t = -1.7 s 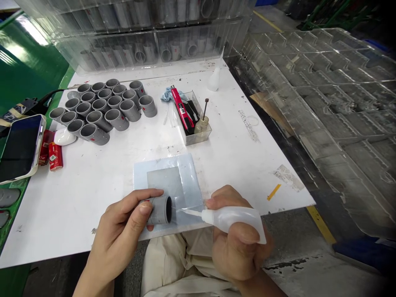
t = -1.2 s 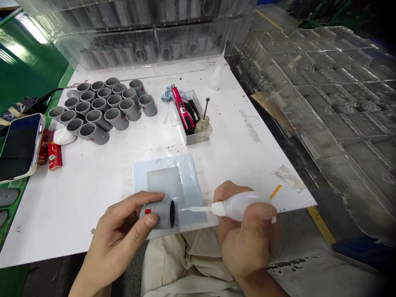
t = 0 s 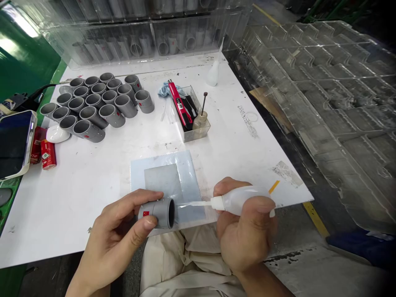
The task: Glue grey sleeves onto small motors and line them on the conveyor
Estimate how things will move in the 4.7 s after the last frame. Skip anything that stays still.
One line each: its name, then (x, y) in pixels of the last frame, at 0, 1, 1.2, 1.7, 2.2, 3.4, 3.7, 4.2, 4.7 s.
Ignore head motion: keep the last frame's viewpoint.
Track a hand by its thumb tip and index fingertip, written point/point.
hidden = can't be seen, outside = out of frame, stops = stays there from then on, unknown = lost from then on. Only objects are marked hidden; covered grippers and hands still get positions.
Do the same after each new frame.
white glue squeeze bottle: (241, 200) (237, 203) (238, 203) (243, 195) (241, 195) (251, 200) (244, 197) (239, 196) (237, 200)
left hand: (155, 212)/(159, 198) (155, 215)/(159, 199) (154, 218)/(157, 196) (162, 220)/(161, 202) (161, 220)/(165, 201) (154, 216)/(155, 199) (157, 219)/(159, 207) stops
right hand: (258, 196)/(218, 193) (247, 196)/(214, 199) (252, 197)/(215, 200) (263, 189)/(221, 189) (262, 190)/(220, 189) (287, 194)/(227, 195) (263, 189)/(222, 190) (255, 190)/(218, 190) (250, 189)/(218, 196)

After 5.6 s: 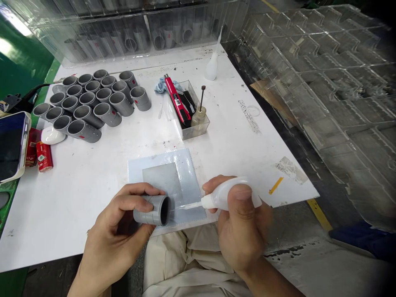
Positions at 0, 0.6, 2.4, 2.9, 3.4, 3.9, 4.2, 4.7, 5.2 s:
grey sleeve with red mark: (152, 210) (154, 209) hidden hidden hidden (153, 197) (156, 200) (159, 203) (158, 203)
white glue squeeze bottle: (230, 194) (231, 190) (220, 112) stops
small motor with grey cap: hidden hidden hidden outside (235, 170) (226, 169) (207, 185) (186, 201) (179, 203)
right hand: (237, 184)/(207, 195) (239, 178)/(208, 188) (363, 78)/(369, 77) (388, 73)/(393, 71) (242, 172)/(228, 161) (227, 170)/(224, 166) (211, 191)/(202, 180) (192, 207)/(184, 198) (187, 209)/(177, 202)

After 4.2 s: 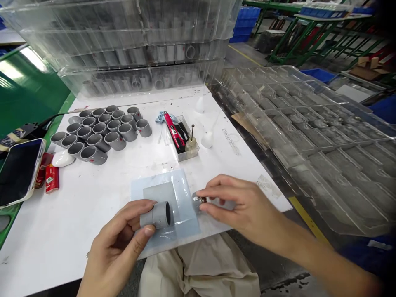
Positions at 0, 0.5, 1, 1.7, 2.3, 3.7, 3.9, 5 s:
grey sleeve with red mark: (156, 216) (158, 219) (158, 219) (158, 219) (149, 216) (160, 208) (160, 207) (164, 212)
small motor with grey cap: (199, 200) (181, 214) (176, 217) (175, 218) (168, 213) (161, 210) (161, 209) (163, 211)
thin metal applicator rod: (192, 132) (192, 132) (192, 132) (192, 132) (192, 132) (198, 131) (211, 145) (215, 133)
left hand: (149, 220)/(148, 206) (154, 225)/(155, 212) (152, 226)/(154, 213) (153, 227)/(155, 214) (151, 220)/(136, 204) (165, 213)/(151, 189) (166, 214)/(149, 189) (166, 220)/(152, 192)
right hand: (202, 205)/(194, 196) (187, 220)/(180, 212) (183, 223)/(175, 215) (182, 225)/(173, 216) (175, 218)/(170, 212) (199, 125)/(200, 126) (207, 148)/(201, 142) (217, 132)/(218, 127)

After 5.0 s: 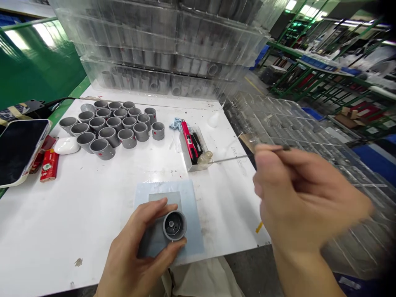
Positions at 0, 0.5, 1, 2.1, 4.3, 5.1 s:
grey sleeve with red mark: (174, 225) (176, 231) (177, 233) (181, 236) hidden hidden
small motor with grey cap: (173, 224) (176, 229) (177, 233) hidden hidden hidden
thin metal applicator rod: (249, 156) (218, 146) (211, 233) (263, 188) hidden (213, 151)
left hand: (174, 234)/(164, 202) (174, 237)/(169, 206) (177, 241)/(174, 207) (176, 242)/(177, 208) unknown
right hand: (256, 157)/(258, 152) (221, 143)/(219, 145) (214, 231)/(212, 231) (271, 174)/(272, 172) unknown

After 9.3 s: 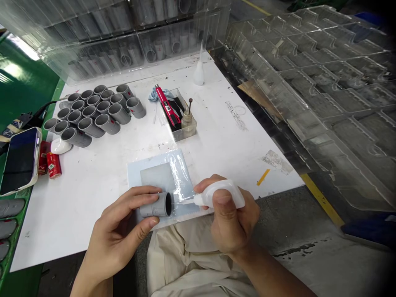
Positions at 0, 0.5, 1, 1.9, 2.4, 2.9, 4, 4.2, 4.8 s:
white glue squeeze bottle: (220, 194) (230, 185) (221, 181) (216, 185) (215, 187) (222, 185) (217, 182) (216, 182) (215, 185)
left hand: (153, 214)/(159, 200) (154, 218)/(154, 199) (155, 216)/(155, 204) (151, 216)/(153, 207) (152, 214)/(154, 205) (151, 213)/(147, 201) (155, 217)/(154, 206) stops
right hand: (216, 190)/(197, 194) (242, 176)/(206, 183) (230, 168)/(200, 180) (221, 174)/(197, 183) (219, 178)/(196, 190) (232, 175)/(202, 185) (225, 169)/(199, 180) (223, 171)/(198, 182) (221, 174)/(197, 186)

